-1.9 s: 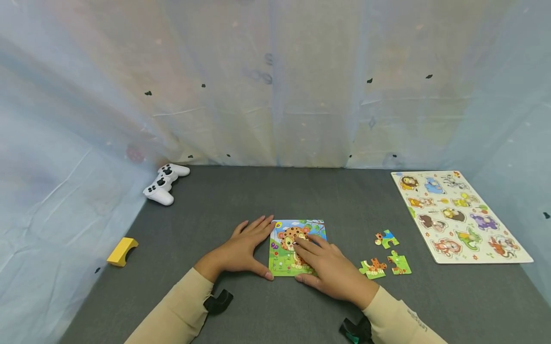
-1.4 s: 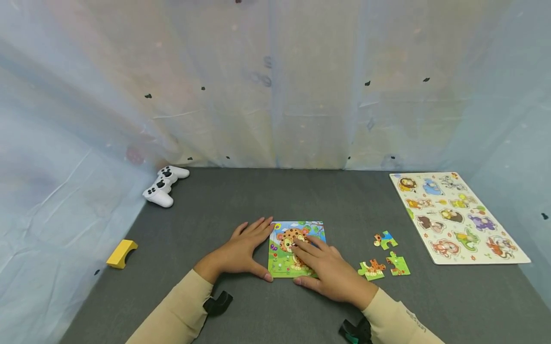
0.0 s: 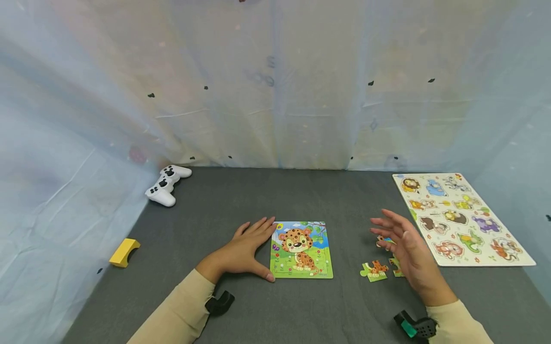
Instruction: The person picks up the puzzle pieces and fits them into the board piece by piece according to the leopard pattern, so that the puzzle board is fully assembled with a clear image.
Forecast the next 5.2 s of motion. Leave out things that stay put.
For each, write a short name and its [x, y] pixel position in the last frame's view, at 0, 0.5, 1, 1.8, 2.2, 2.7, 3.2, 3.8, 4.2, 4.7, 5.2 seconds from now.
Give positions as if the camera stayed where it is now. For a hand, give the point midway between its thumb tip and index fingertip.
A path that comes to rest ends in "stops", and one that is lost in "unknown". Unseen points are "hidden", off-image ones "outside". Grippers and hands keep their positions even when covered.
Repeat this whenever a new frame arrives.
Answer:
blue and green jigsaw piece: [386, 243] [386, 243] [389, 240] [373, 240] [350, 247] [319, 246] stops
right hand: [389, 220] [404, 216] [383, 234] [376, 235] [353, 243] [321, 242] [320, 242] [304, 264] [313, 255] [369, 229] [388, 228]

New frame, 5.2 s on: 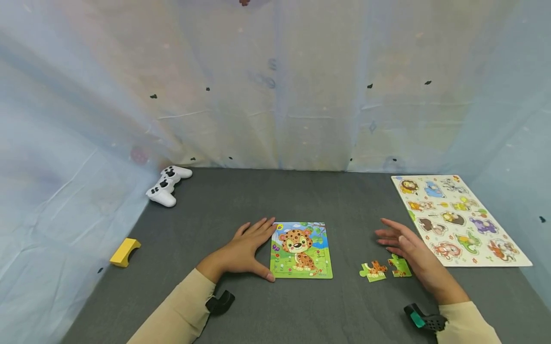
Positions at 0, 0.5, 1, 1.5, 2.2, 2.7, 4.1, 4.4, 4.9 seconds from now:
orange and green leopard-body jigsaw piece: [375, 271] [375, 270] [365, 264] [331, 264] [307, 259] [304, 264] stops
right hand: [387, 228] [365, 270] [355, 262] [327, 262] [303, 258] [295, 269] [344, 250] [383, 236] [410, 234]

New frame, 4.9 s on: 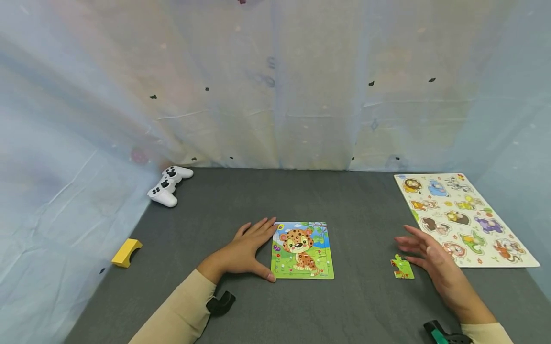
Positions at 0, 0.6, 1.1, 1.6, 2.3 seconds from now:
green corner jigsaw piece: [403, 269] [402, 268] [399, 271] [369, 269] hidden
right hand: [412, 235] [395, 266] [392, 263] [368, 264] unknown

